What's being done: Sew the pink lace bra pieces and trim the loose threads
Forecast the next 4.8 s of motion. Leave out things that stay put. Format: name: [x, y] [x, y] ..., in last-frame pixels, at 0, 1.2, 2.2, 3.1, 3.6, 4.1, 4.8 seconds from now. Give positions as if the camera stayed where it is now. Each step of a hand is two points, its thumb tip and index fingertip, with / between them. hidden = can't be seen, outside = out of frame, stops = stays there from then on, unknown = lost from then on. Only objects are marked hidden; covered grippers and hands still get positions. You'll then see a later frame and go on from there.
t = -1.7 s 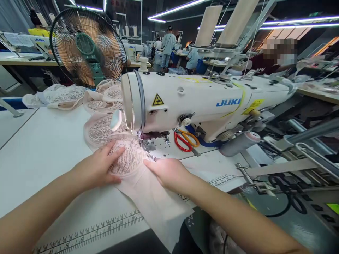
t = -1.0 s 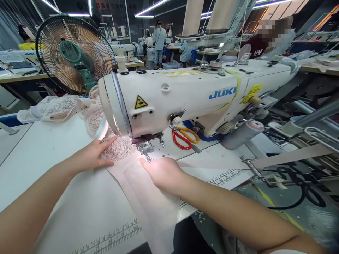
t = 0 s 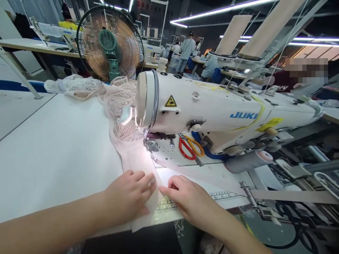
pink lace bra piece: [127, 134] [121, 119] [114, 110] [119, 112] [119, 111] [116, 112] [84, 247]
red and orange scissors: [192, 150] [192, 150] [188, 144] [192, 149] [188, 148] [185, 148] outside
left hand: [149, 213]/[155, 187] [134, 168]/[145, 170] [129, 145]/[139, 148] [126, 140]/[137, 136] [125, 140]/[137, 135] [122, 135]/[134, 131] outside
right hand: [176, 196]/[161, 192] [163, 174]/[149, 160] [184, 152]/[181, 153] [179, 152]/[185, 152] unknown

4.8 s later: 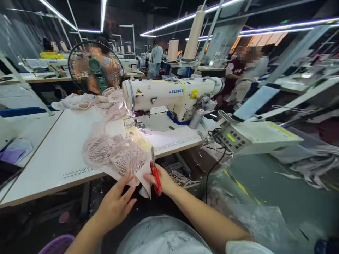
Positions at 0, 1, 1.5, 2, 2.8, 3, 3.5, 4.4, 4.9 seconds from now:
pink lace bra piece: [118, 154] [106, 207] [102, 198] [117, 200] [127, 228] [109, 233] [132, 201] [139, 195] [138, 197]
pink lace bra piece: [114, 107] hidden hidden [108, 127] [118, 139] stops
red and orange scissors: [155, 173] [144, 185] [138, 181] [138, 194] [146, 189] [144, 183] [148, 172] [145, 166] [141, 172]
right hand: [146, 177]/[149, 173] [134, 189]/[138, 180] [137, 187]/[137, 182] [149, 203]/[143, 195] [156, 193]/[150, 187] [152, 191]/[145, 187] [148, 185]/[151, 177] [146, 179]/[151, 169] [147, 181]/[144, 177]

